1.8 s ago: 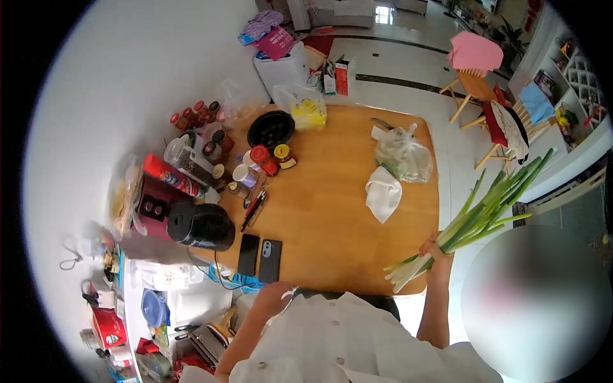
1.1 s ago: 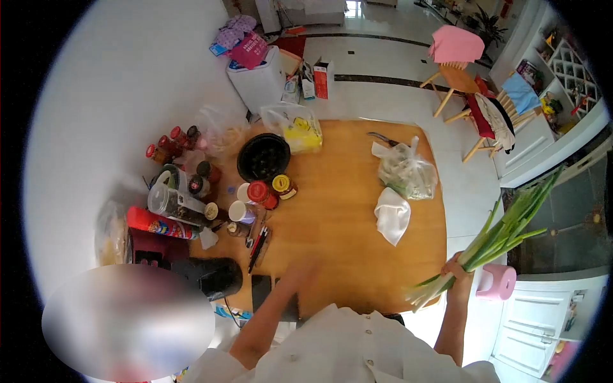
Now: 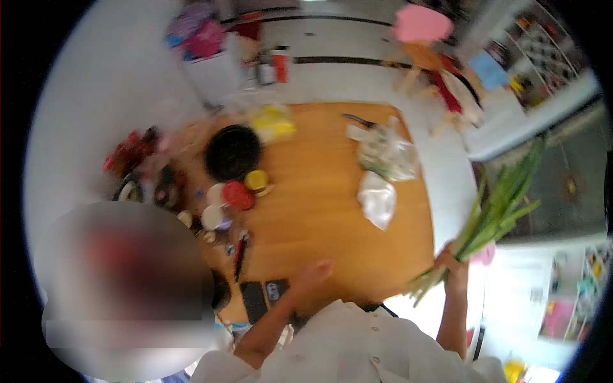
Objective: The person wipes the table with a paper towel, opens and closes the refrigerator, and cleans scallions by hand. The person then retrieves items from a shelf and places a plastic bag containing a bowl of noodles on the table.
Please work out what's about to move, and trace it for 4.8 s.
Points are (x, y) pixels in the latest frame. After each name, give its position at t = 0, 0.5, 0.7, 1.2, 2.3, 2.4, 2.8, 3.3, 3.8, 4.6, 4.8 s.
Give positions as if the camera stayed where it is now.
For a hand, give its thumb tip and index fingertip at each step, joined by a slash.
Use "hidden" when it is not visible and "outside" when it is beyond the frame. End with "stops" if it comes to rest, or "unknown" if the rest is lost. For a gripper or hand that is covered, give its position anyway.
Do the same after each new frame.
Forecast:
bunch of scallions: (481, 230) (440, 216) (414, 204) (425, 205) (412, 223) (401, 217) (379, 222) (371, 222) (365, 255) (403, 249) (379, 254)
left hand: (326, 266)/(324, 264) (303, 300)/(299, 294) (294, 329)/(289, 322) (185, 347)/(177, 343) (84, 321)/(76, 321) (74, 329)/(67, 327) (86, 338)/(76, 333) (168, 362)/(159, 360) (338, 362)/(332, 358) unknown
right hand: (442, 256)/(446, 248) (411, 253)/(415, 236) (394, 251)/(395, 235) (400, 252)/(402, 238) (380, 275)/(384, 260) (374, 271)/(378, 261) (358, 274)/(362, 258) (356, 269)/(356, 251) (362, 286)/(354, 274) (391, 275)/(390, 266) (379, 278)/(377, 271)

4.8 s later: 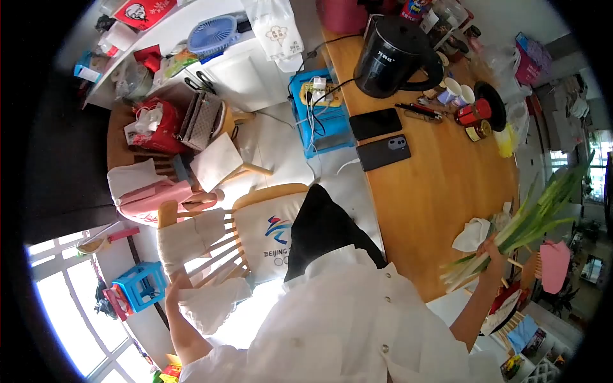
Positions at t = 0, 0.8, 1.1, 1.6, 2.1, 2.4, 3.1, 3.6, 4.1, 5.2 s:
bunch of scallions: (519, 230) (488, 172) (485, 172) (489, 169) (474, 130) (479, 137) (505, 206) (512, 199) (516, 184) (504, 184)
wooden chair with Beijing 2022 cushion: hidden (225, 243) (217, 250) (209, 253) (211, 253) (212, 252) (216, 247) stops
right hand: (487, 240)/(492, 237) (459, 187)/(462, 185) (451, 186)/(457, 181) (454, 184)/(459, 179) (443, 149)/(447, 147) (449, 152)/(453, 150) (476, 207)/(479, 206) (493, 196)/(491, 199) (484, 185)/(483, 193) (476, 185)/(474, 192)

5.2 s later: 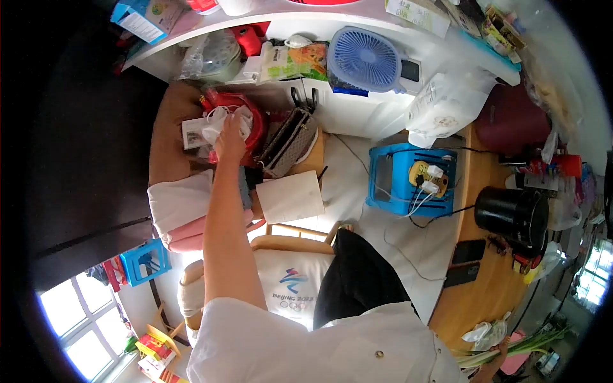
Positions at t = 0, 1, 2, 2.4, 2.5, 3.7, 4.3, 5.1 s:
flat white plastic bag with faint pink print: hidden (240, 123) (213, 120) (211, 128) (212, 130) (202, 162) (272, 188) (372, 222)
crumpled white plastic bag: (226, 122) (204, 108) stops
left hand: (237, 136)/(238, 114) (213, 123)/(207, 120) (209, 127)/(208, 127) (204, 140)/(206, 124) (203, 139)/(207, 121) (202, 157)/(201, 141) (264, 187)/(260, 165) (378, 234)/(388, 200)
right hand: (505, 340)/(502, 343) (506, 338)/(501, 339) (505, 338)/(502, 342) (502, 339)/(500, 345) (502, 340)/(500, 345) (500, 341)/(497, 347) (493, 348)/(489, 353) (495, 344)/(499, 342)

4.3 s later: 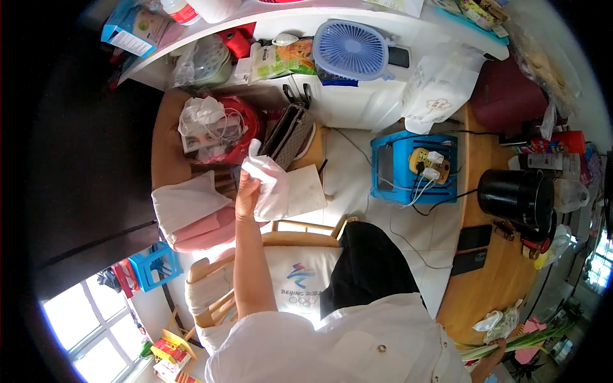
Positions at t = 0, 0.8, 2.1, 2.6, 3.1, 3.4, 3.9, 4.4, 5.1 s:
bunch of scallions: (519, 343) (523, 338) (538, 326) (531, 311) (531, 348) (526, 353) (528, 324) (534, 313) (532, 312)
flat white plastic bag with faint pink print: (269, 184) (369, 210) (474, 305) (478, 303) (479, 316) (475, 321) (471, 312) (474, 304) (479, 304)
left hand: (259, 182)/(253, 161) (370, 221)/(382, 187) (482, 306)/(478, 305) (486, 311)/(483, 307) (481, 303)/(481, 300) (477, 307)/(478, 304) (473, 318)/(474, 307) (480, 306)/(477, 292) (487, 305)/(485, 299)
right hand: (503, 338)/(499, 344) (504, 334)/(509, 331) (500, 332)/(498, 334) (495, 331)/(497, 328) (500, 350)/(502, 351) (497, 355)/(499, 355) (495, 344)/(498, 341) (500, 336)/(505, 330) (503, 336)/(509, 327)

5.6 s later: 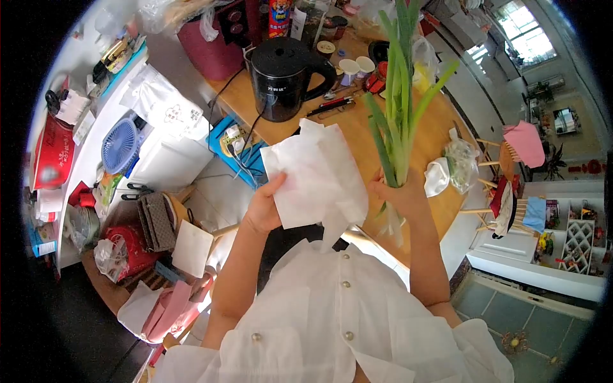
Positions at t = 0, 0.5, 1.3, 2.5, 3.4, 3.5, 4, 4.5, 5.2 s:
bunch of scallions: (398, 129) (374, 127) (268, 135) (276, 116) (267, 105) (262, 107) (256, 111) (246, 120) (251, 123)
flat white plastic bag with faint pink print: (316, 180) (335, 188) (267, 197) (102, 245) (117, 241) stops
left hand: (282, 174)/(304, 170) (295, 174)/(328, 173) (277, 225)/(276, 211) (109, 249)/(104, 247) (132, 239)/(117, 236) (131, 239)/(116, 236) (108, 262)/(99, 267) (131, 264)/(122, 266) (146, 255)/(129, 252)
right hand: (373, 186)/(378, 180) (362, 183)/(372, 169) (282, 194)/(280, 186) (276, 182)/(292, 156) (260, 174)/(294, 143) (255, 175)/(288, 146) (264, 177)/(265, 165) (258, 184)/(258, 173) (262, 189)/(266, 177)

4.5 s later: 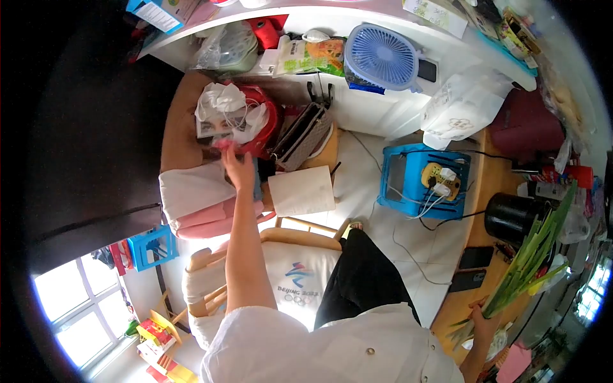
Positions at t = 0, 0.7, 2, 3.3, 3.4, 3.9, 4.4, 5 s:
bunch of scallions: (519, 272) (518, 278) (514, 271) (508, 264) (509, 262) (511, 262) (509, 262) (509, 254)
clear plastic bag with pink print: (224, 144) (233, 132) (230, 134) (235, 128) (236, 129) (233, 129) (218, 130) (234, 132)
left hand: (246, 155)/(233, 144) (277, 169)/(263, 146) (219, 145)/(217, 128) (245, 147)/(241, 147) (244, 147)/(239, 148) (226, 141)/(219, 130) (200, 134)/(195, 136) (223, 138)/(222, 132)
right hand: (477, 306)/(484, 300) (474, 310)/(483, 305) (472, 307)/(493, 295) (467, 304)/(482, 295) (464, 302)/(483, 292) (469, 302)/(483, 293) (467, 299)/(485, 287) (466, 296)/(483, 287)

